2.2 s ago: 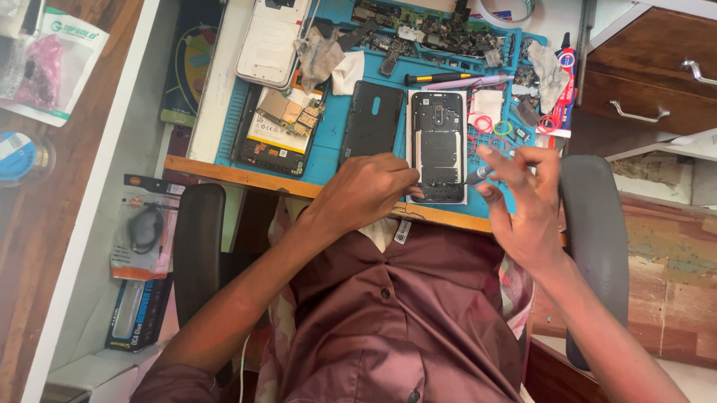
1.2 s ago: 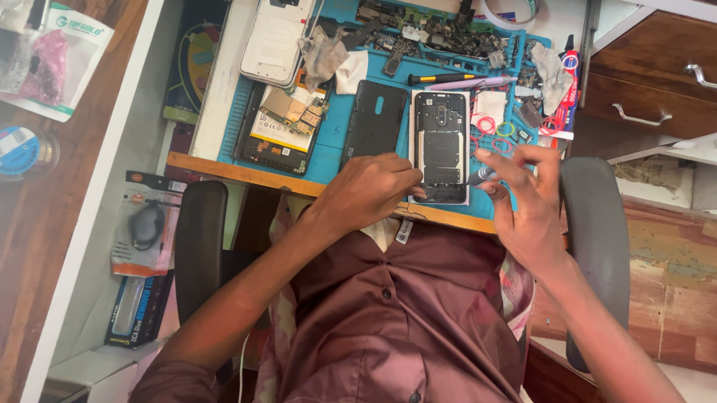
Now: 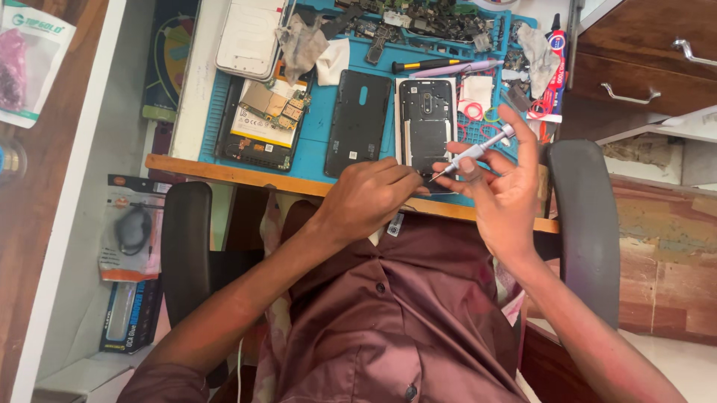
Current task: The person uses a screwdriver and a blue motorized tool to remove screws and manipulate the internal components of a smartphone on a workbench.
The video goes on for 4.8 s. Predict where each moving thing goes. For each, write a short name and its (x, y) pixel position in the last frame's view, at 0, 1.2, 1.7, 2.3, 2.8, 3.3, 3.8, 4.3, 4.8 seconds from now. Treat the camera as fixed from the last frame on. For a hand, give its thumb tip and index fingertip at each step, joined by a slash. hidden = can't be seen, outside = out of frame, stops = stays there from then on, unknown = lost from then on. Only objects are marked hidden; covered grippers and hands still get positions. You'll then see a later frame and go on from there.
silver-blue precision screwdriver: (474, 152) (495, 155) (489, 153) (487, 153) (485, 154) (464, 182) (465, 176) (465, 176) (458, 182)
left hand: (424, 198)/(409, 189) (418, 187)/(411, 181) (413, 181)/(403, 176) (410, 181)/(401, 177) (410, 182)/(402, 178) (415, 184)/(402, 178) (413, 183)/(403, 173) (401, 181)/(408, 173) (399, 180)/(411, 175)
right hand: (462, 162)/(504, 111) (483, 158)/(511, 111) (474, 158)/(506, 109) (473, 157)/(506, 110) (471, 159)/(504, 108) (484, 184)/(466, 168) (482, 180)/(471, 153) (480, 179)/(474, 154) (472, 187)/(458, 164)

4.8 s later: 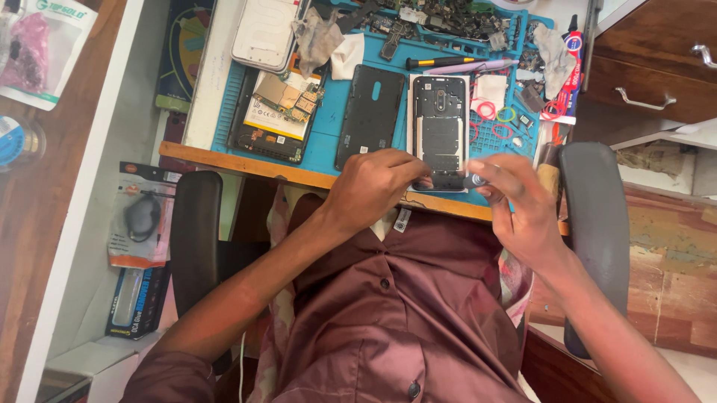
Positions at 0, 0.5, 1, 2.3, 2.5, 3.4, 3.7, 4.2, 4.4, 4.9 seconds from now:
silver-blue precision screwdriver: (473, 180) (476, 174) (484, 165) (497, 156) (494, 155) (493, 158) stops
left hand: (412, 176)/(425, 172) (409, 178)/(425, 173) (420, 185)/(425, 178) (419, 180)/(427, 174) (425, 182)/(425, 175) (433, 192)/(422, 180) stops
right hand: (486, 186)/(474, 162) (476, 188)/(482, 159) (474, 175)/(499, 122) (486, 162)/(529, 114) (483, 163)/(522, 116) (483, 165)/(521, 118) (483, 166)/(523, 117) (480, 173)/(510, 122) (482, 176)/(507, 123) (478, 172)/(513, 121)

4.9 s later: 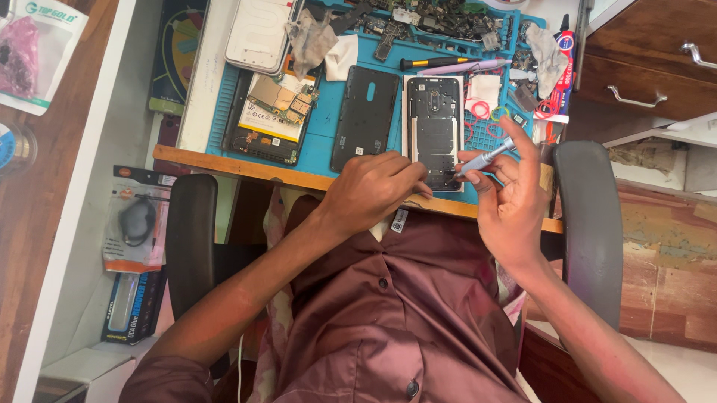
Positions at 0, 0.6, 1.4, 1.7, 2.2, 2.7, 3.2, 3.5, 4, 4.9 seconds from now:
silver-blue precision screwdriver: (482, 161) (470, 171) (466, 170) (468, 169) (467, 171) (470, 166) (472, 162) stops
left hand: (430, 194)/(409, 183) (430, 193)/(411, 181) (429, 190)/(413, 177) (428, 191)/(416, 178) (426, 191)/(418, 178) (426, 189)/(419, 178) (431, 197)/(426, 188) (431, 198)/(423, 191) (432, 198)/(425, 191) (429, 195)/(428, 187)
right hand: (472, 171)/(506, 121) (470, 177)/(483, 139) (460, 184)/(473, 147) (468, 180)/(481, 143) (455, 183)/(469, 145) (465, 179)/(476, 143) (469, 170)/(492, 127) (472, 170)/(493, 130) (474, 170)/(495, 128) (475, 170)/(501, 127)

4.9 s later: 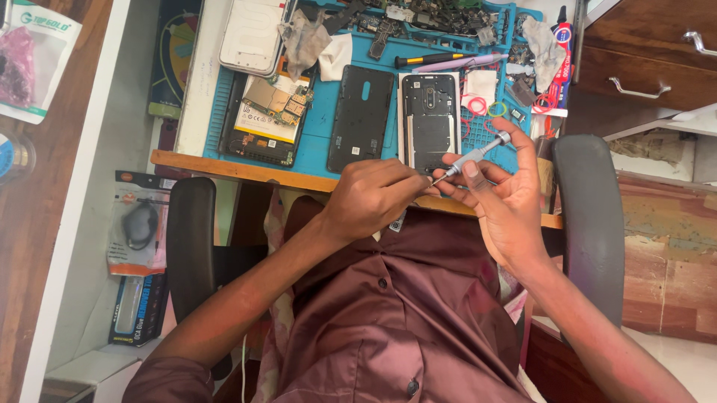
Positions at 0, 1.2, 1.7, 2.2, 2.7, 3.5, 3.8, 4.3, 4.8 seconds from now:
silver-blue precision screwdriver: (472, 158) (484, 147) (479, 142) (479, 138) (479, 146) (481, 154) (479, 154) (474, 158) (452, 180)
left hand: (424, 194)/(423, 186) (397, 169)/(413, 159) (372, 130)/(385, 120) (337, 98)/(353, 83) (368, 150)/(381, 148) (387, 172)/(394, 162) (396, 176)/(389, 165) (393, 174)/(391, 163) (379, 177)/(388, 167)
right hand: (470, 167)/(496, 123) (479, 154)/(511, 112) (470, 147)/(508, 102) (470, 144)/(506, 99) (472, 154)/(504, 108) (474, 161)/(506, 114) (471, 161)/(505, 115) (471, 170)/(499, 122) (468, 184)/(461, 161)

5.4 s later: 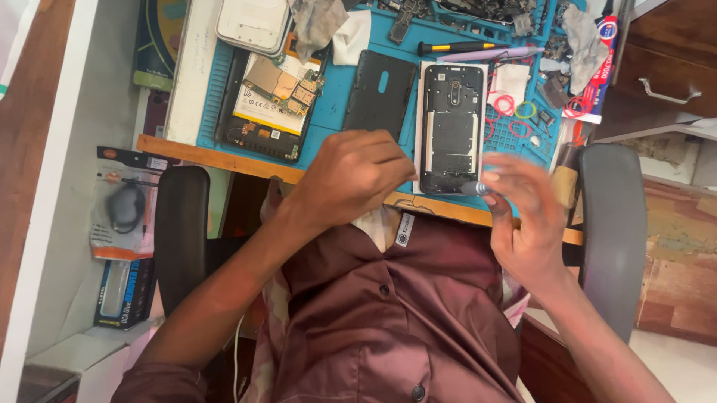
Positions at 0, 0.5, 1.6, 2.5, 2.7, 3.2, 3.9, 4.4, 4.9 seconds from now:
silver-blue precision screwdriver: (474, 188) (479, 181) (489, 172) (500, 173) (513, 168) (505, 172) (495, 170) (491, 175) (502, 166)
left hand: (409, 179)/(403, 176) (408, 182)/(426, 167) (446, 195)/(437, 189) (446, 198)/(446, 188) (451, 202)/(448, 192) (450, 202)/(445, 190) (427, 163)/(434, 148) (420, 166)/(432, 153) (426, 171)/(432, 156)
right hand: (492, 191)/(491, 176) (499, 183)/(501, 154) (474, 188)/(500, 146) (487, 180)/(524, 135) (503, 177)/(564, 122) (494, 180)/(559, 120) (491, 179)/(534, 124) (487, 182)/(518, 137) (481, 174)/(535, 122)

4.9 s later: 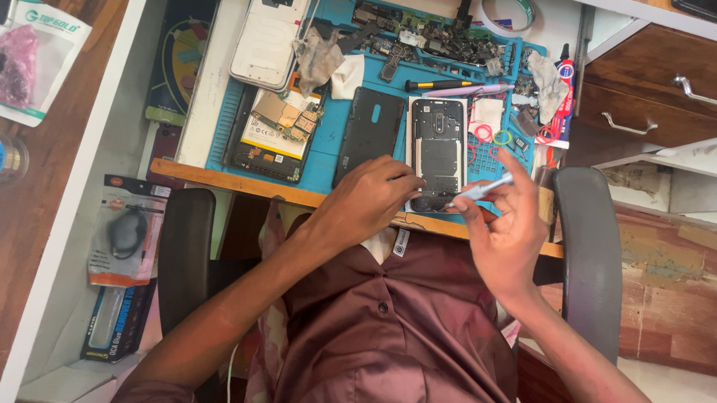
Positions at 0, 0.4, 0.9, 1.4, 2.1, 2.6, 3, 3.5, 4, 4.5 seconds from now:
silver-blue precision screwdriver: (478, 191) (478, 182) (474, 180) (471, 182) (474, 181) (474, 181) (471, 182) (468, 185) (457, 203) (452, 206)
left hand: (413, 198)/(418, 185) (410, 197)/(414, 188) (409, 197)/(414, 190) (391, 193)/(419, 180) (398, 194)/(419, 182) (404, 194)/(419, 183) stops
right hand: (461, 199)/(502, 152) (463, 184)/(497, 142) (457, 184)/(492, 138) (453, 188)/(493, 142) (460, 190)/(498, 141) (460, 189)/(499, 141) (455, 192)/(495, 142) (457, 192)/(490, 148) (458, 217)/(472, 189) (470, 213)/(458, 193)

